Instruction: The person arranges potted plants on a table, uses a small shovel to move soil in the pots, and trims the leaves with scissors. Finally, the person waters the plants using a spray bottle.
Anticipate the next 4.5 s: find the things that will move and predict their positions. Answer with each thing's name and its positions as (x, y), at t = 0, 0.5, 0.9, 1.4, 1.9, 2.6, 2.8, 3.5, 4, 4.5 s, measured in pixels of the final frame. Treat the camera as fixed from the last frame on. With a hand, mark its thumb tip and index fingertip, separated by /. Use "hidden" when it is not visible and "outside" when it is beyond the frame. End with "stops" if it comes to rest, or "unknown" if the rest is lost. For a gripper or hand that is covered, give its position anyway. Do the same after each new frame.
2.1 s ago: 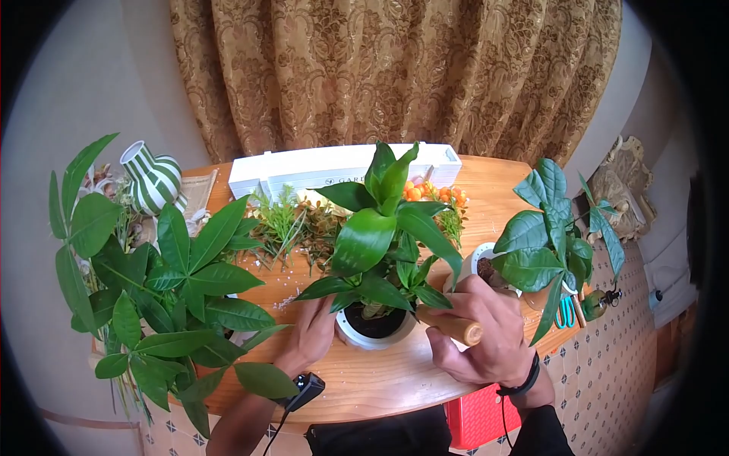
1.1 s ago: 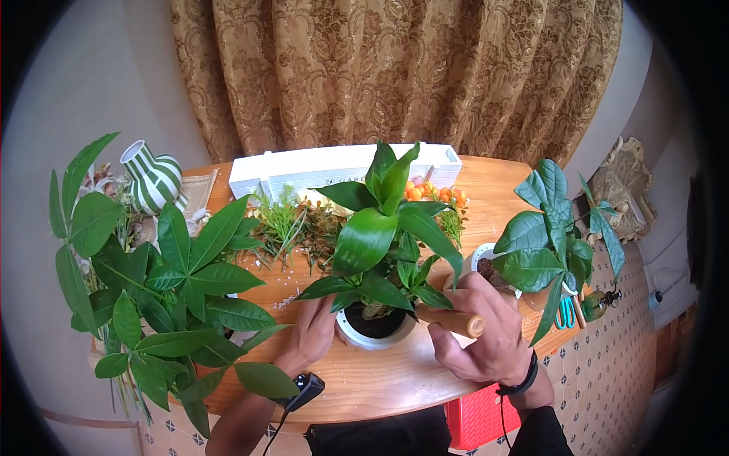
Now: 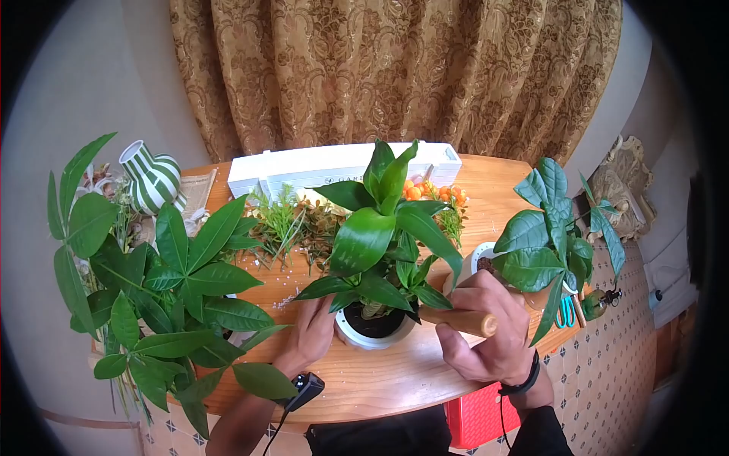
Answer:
small shovel with wooden handle: (437, 316) (437, 316) (451, 312) (452, 309) (455, 307) (455, 307) (444, 311) (452, 306) (445, 308) (439, 311)
right hand: (437, 325)/(444, 303) (435, 324)/(446, 306) (440, 315)/(457, 303) (440, 312)/(456, 296) (442, 310)/(458, 295) (443, 310)/(459, 296) (439, 312)/(453, 297) (441, 311)/(453, 295) (441, 310)/(452, 295) (440, 312)/(448, 300)

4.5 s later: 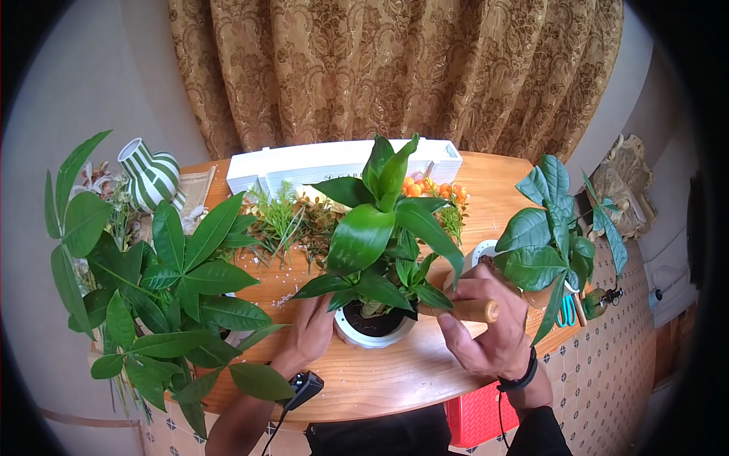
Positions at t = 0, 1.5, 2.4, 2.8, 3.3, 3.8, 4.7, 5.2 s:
small shovel with wooden handle: (440, 310) (443, 314) (445, 306) (453, 310) (458, 305) (457, 311) (450, 317) (469, 326)
right hand: (441, 311)/(449, 299) (443, 318)/(453, 299) (441, 310)/(450, 292) (447, 316)/(462, 297) (453, 313)/(466, 293) (452, 318)/(464, 301) (449, 327)/(460, 305) (469, 339)/(490, 316)

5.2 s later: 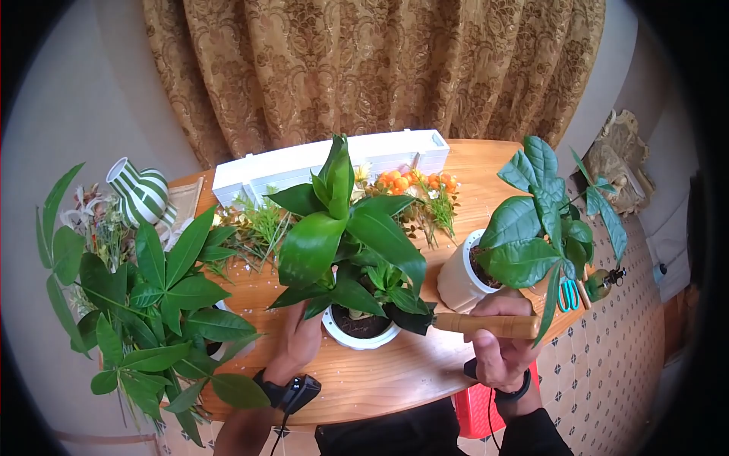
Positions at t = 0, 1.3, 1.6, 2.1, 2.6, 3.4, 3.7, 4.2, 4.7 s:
small shovel with wooden handle: (458, 324) (426, 324) (428, 324) (434, 323) (429, 317) (430, 313) (429, 313) (440, 309) (425, 317)
right hand: (459, 337)/(479, 313) (429, 332)/(450, 307) (427, 331)/(453, 305) (440, 334)/(460, 307) (445, 312)/(453, 303) (440, 314)/(450, 298) (443, 312)/(452, 297) (449, 311)/(458, 293) (436, 319)/(451, 301)

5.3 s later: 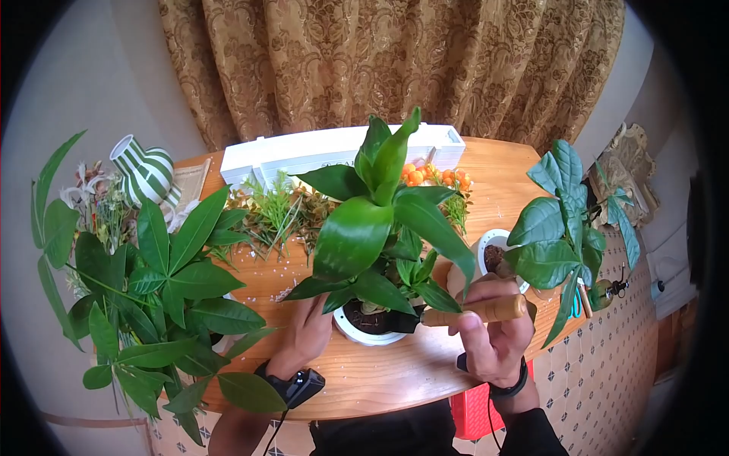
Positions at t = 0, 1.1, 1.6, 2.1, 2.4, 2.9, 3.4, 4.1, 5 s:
small shovel with wooden handle: (447, 317) (455, 318) (454, 319) (448, 318) (465, 314) (459, 316) (465, 311) (470, 315) (450, 317)
right hand: (447, 319)/(472, 289) (464, 322)/(478, 298) (464, 322)/(476, 299) (463, 322)/(477, 298) (481, 320)/(488, 297) (473, 317)/(483, 296) (483, 313)/(488, 295) (489, 319)/(499, 293) (464, 322)/(480, 297)

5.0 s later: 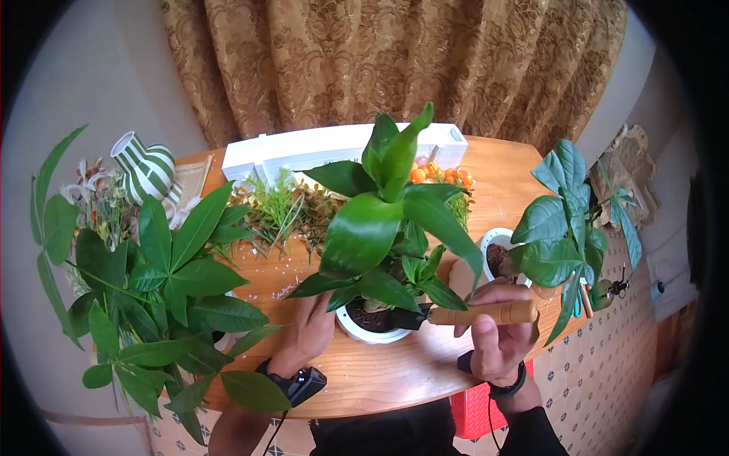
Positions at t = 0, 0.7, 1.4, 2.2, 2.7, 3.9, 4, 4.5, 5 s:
small shovel with wooden handle: (453, 316) (460, 323) (459, 321) (465, 318) (468, 318) (460, 309) (458, 310) (459, 314) (465, 304)
right hand: (468, 320)/(484, 296) (469, 332)/(514, 294) (463, 330)/(511, 293) (476, 325)/(513, 292) (472, 325)/(505, 290) (467, 311)/(488, 290) (466, 310)/(484, 289) (475, 316)/(486, 295) (476, 303)/(486, 288)

